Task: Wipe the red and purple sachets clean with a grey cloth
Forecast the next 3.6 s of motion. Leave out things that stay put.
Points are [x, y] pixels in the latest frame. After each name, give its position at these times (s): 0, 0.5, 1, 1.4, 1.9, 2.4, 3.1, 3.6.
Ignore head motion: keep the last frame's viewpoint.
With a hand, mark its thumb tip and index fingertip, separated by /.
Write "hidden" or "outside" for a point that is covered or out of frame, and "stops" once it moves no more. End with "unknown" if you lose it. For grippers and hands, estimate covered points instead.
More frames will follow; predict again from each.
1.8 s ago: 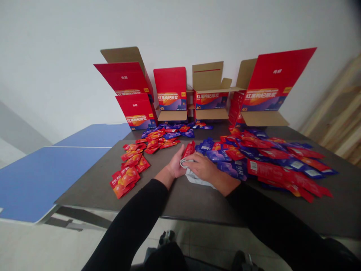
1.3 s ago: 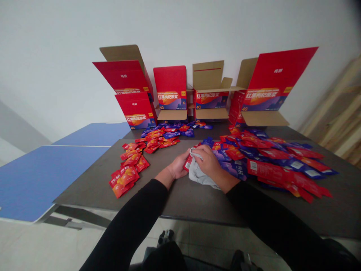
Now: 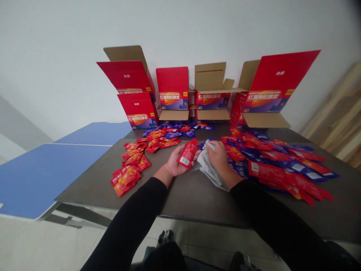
grey cloth: [208, 166] [204, 166] [199, 175] [199, 175] [204, 169] [200, 171] [200, 177] [205, 172]
red sachet: [188, 154] [181, 149] [184, 152] [190, 153] [191, 162] [187, 155] [191, 157] [193, 163]
left hand: [186, 146]/[196, 149] [182, 145]/[183, 142] [180, 142]/[190, 144] [189, 145]/[199, 144] [194, 150]/[202, 155] [187, 145]/[196, 148] [188, 144]/[200, 155] [202, 158]/[205, 150]
right hand: [208, 145]/[207, 143] [202, 150]/[203, 144] [195, 161]/[187, 158] [195, 161]/[188, 159] [202, 152]/[197, 148] [197, 159]/[191, 155] [191, 161]/[186, 160] [199, 151]/[196, 149]

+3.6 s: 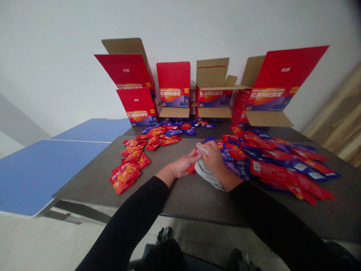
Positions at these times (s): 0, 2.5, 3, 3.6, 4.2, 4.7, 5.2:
red sachet: hidden hidden hidden [171, 138] [185, 145] [192, 147] [194, 155]
left hand: [203, 156]/[206, 148] [178, 136]/[176, 137] unknown
right hand: [200, 149]/[197, 147] [202, 148]/[199, 146] [202, 148]/[199, 146] [201, 148]/[198, 146] [193, 160]/[186, 158] [194, 158]/[186, 157] [205, 148]/[198, 144]

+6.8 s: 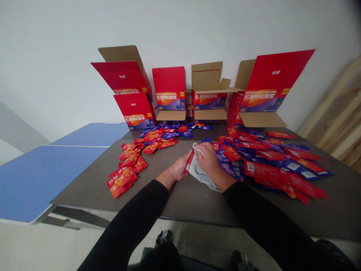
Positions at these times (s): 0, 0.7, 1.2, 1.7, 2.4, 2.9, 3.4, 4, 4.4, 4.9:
grey cloth: [199, 170] [204, 165] [196, 176] [198, 174] [207, 166] [192, 178] [197, 172] [204, 167] [200, 169] [200, 173]
red sachet: [190, 160] [183, 150] [185, 150] [190, 152] [192, 159] [184, 151] [188, 160] [190, 159] [186, 152] hidden
left hand: [193, 151]/[202, 155] [182, 146]/[184, 145] [183, 146]/[187, 144] [189, 149]/[192, 145] [192, 153]/[198, 152] [182, 144]/[189, 153] [193, 151]/[199, 156] [194, 151]/[196, 160] [190, 143]/[189, 139] [226, 136]/[224, 135]
right hand: [197, 150]/[193, 147] [205, 145]/[203, 142] [188, 165]/[182, 164] [194, 157]/[185, 156] [207, 146]/[203, 142] [186, 165]/[178, 164] [194, 154]/[188, 150] [204, 147]/[201, 145] [201, 151]/[197, 147] [200, 152]/[196, 147]

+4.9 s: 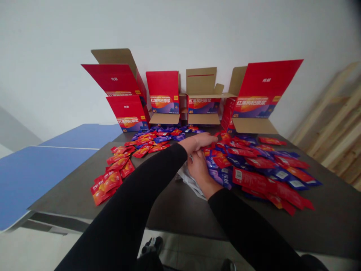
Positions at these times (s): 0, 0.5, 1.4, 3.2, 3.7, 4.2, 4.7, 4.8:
grey cloth: [189, 179] [190, 184] [188, 175] [188, 175] [184, 180] [181, 186] [186, 183] [186, 184]
purple sachet: hidden hidden hidden hidden [168, 160] [173, 157] [179, 162] [179, 162]
right hand: [190, 157]/[186, 152] [187, 158]/[182, 153] [196, 160]/[190, 153] [195, 158]/[191, 152] [186, 162]/[178, 157] [174, 174]/[166, 174] [182, 162]/[175, 160] [183, 161]/[176, 159]

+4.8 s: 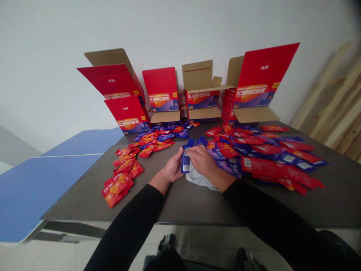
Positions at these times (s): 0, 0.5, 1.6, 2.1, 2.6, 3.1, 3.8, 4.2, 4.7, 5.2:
grey cloth: [196, 177] [199, 168] [196, 173] [201, 166] [196, 171] [194, 177] [197, 172] [199, 166] [192, 179] [197, 171]
purple sachet: [187, 157] [187, 159] [185, 165] [183, 158] [177, 151] [180, 153] [185, 160] [183, 156] [182, 155] [185, 163]
left hand: [184, 148]/[195, 151] [187, 151]/[196, 155] [189, 153]/[197, 157] [184, 153]/[191, 153] [176, 147]/[180, 145] [174, 143]/[188, 144] [186, 148]/[195, 151] [181, 146]/[191, 150] [181, 147]/[188, 154] [188, 150]/[196, 157]
right hand: [191, 155]/[183, 154] [199, 148]/[194, 144] [191, 154]/[185, 151] [200, 146]/[197, 144] [192, 152]/[188, 150] [187, 164]/[178, 166] [194, 151]/[187, 147] [199, 147]/[195, 141] [183, 167]/[176, 168] [193, 151]/[187, 148]

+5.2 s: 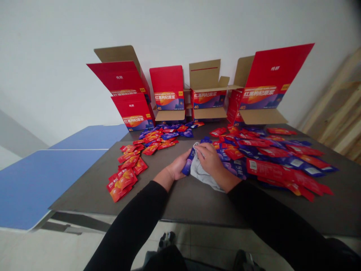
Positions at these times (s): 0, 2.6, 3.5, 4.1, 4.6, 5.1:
purple sachet: hidden hidden [179, 148] [182, 147] [189, 150] [192, 156]
left hand: [192, 150]/[200, 156] [177, 140]/[169, 134] [176, 143]/[183, 145] [178, 144]/[190, 145] [187, 148]/[195, 152] [192, 170]/[200, 151]
right hand: [197, 151]/[192, 148] [195, 154]/[189, 151] [197, 151]/[191, 147] [188, 165]/[180, 164] [191, 158]/[184, 156] [200, 150]/[193, 145]

